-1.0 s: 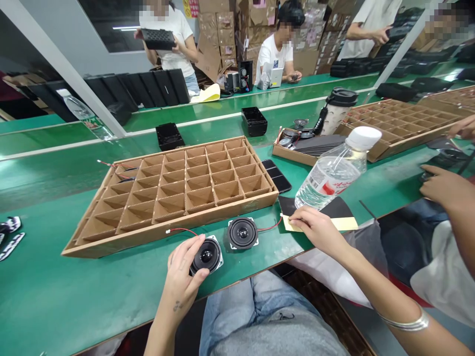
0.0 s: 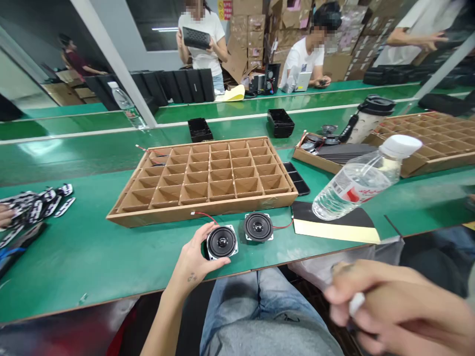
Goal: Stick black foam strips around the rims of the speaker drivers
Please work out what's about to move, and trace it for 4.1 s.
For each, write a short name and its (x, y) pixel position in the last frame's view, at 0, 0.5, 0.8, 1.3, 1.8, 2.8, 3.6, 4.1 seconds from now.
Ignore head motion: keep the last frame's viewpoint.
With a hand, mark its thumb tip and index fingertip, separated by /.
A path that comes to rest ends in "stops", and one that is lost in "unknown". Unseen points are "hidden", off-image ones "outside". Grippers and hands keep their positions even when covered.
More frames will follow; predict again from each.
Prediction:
black speaker driver with red wire: (221, 242) (207, 274) (207, 275) (206, 276) (207, 275) (202, 263) stops
black foam strip: (356, 331) (232, 272) (239, 263) (239, 263) (256, 255) (237, 238) (249, 271) (237, 296)
left hand: (226, 256)/(213, 224) (209, 308)/(204, 241) (209, 307)/(204, 239) (208, 306)/(203, 240) (209, 306)/(206, 250) (204, 279)/(203, 248) (207, 275)/(210, 245) (210, 275)/(215, 246)
right hand: (359, 313)/(359, 311) (214, 260)/(214, 256) (209, 252)/(214, 259) (210, 252)/(215, 260) (210, 256)/(224, 263) (283, 234)/(281, 235) (288, 299)/(297, 308) outside

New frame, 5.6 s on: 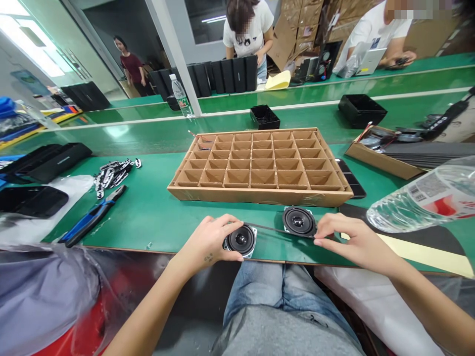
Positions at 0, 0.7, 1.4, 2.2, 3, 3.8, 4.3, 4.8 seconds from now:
black speaker driver with red wire: (240, 239) (243, 239) (244, 242) (246, 245) (248, 245) (250, 245) stops
black foam strip: (276, 230) (277, 254) (268, 258) (271, 226) (267, 223) (275, 238) (273, 249) (271, 254)
left hand: (241, 257)/(244, 226) (241, 254)/(250, 226) (247, 256)/(252, 227) (252, 270)/(246, 217) (251, 267)/(247, 229) (250, 267)/(255, 228) (254, 265)/(258, 230) (257, 271)/(262, 235)
right hand: (315, 240)/(320, 245) (306, 283)/(311, 292) (292, 289)/(295, 301) (291, 230)/(287, 225) (291, 219)/(291, 222) (297, 250)/(297, 255) (290, 262)/(289, 268) (279, 264)/(282, 270)

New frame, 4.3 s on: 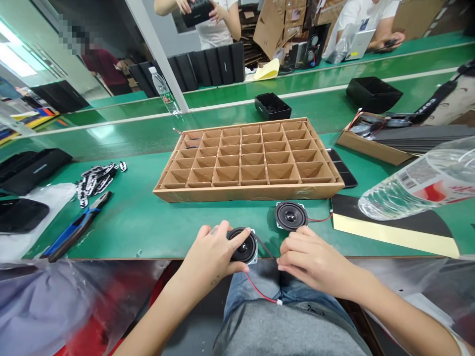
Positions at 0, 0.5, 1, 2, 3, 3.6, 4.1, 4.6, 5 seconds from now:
black foam strip: (266, 248) (263, 253) (261, 230) (251, 221) (258, 230) (261, 234) (260, 234) (256, 232) hidden
left hand: (247, 266)/(250, 229) (251, 271)/(254, 235) (263, 265)/(237, 215) (246, 265)/(243, 229) (253, 267)/(244, 228) (257, 265)/(248, 229) (259, 263)/(253, 229) (257, 263)/(255, 232) (255, 262)/(245, 229)
right hand: (282, 261)/(282, 267) (271, 265)/(275, 269) (277, 234)/(273, 229) (263, 214)/(261, 217) (269, 230)/(269, 232) (266, 234)/(267, 235) (264, 237)/(265, 239) (260, 243)/(271, 243) (264, 247)/(261, 246)

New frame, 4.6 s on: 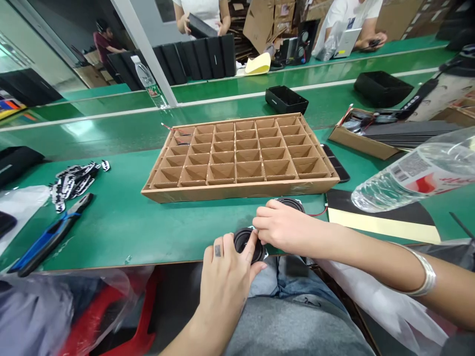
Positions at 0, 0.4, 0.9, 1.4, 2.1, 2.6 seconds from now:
black speaker driver with red wire: (249, 246) (250, 247) (248, 247) (230, 236) (228, 105) (228, 115)
black speaker driver with red wire: (291, 206) (291, 206) (288, 210) (307, 169) (259, 104) (266, 110)
cardboard divider tray: (240, 158) (240, 158) (240, 158) (240, 158) (240, 158) (230, 159)
left hand: (257, 262)/(254, 231) (254, 261)/(243, 228) (255, 263)/(242, 227) (224, 233)/(243, 203) (232, 106)/(225, 103) (190, 119)/(183, 120)
right hand: (259, 241)/(270, 241) (263, 246)/(260, 245) (281, 227)/(274, 206) (305, 190)/(284, 142) (256, 105)/(260, 97) (237, 104)/(240, 101)

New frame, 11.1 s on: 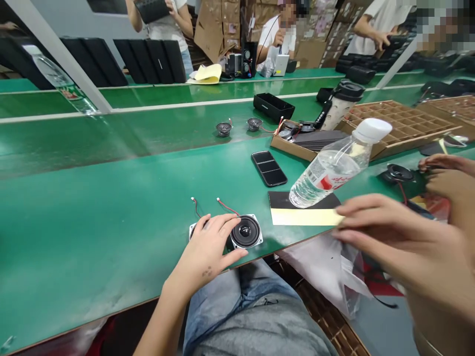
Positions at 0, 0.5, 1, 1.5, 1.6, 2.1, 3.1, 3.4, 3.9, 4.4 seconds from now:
black foam strip: (367, 287) (290, 228) (275, 220) (276, 219) (276, 219) (286, 225) (285, 219) (289, 226) (289, 245) (280, 258)
left hand: (242, 248)/(241, 221) (241, 250)/(241, 227) (239, 252)/(235, 229) (239, 252)/(232, 235) (239, 252)/(233, 236) (240, 251)/(231, 239) (246, 249)/(245, 218) (248, 249)/(249, 219) (249, 247)/(252, 215) (254, 251)/(255, 220)
right hand: (325, 233)/(324, 231) (249, 216)/(251, 218) (241, 216)/(245, 219) (241, 216)/(245, 219) (241, 216)/(245, 219) (249, 222)/(251, 222) (331, 224)/(327, 231) (329, 236)/(326, 244) (325, 274)/(326, 282) (308, 295)/(308, 302)

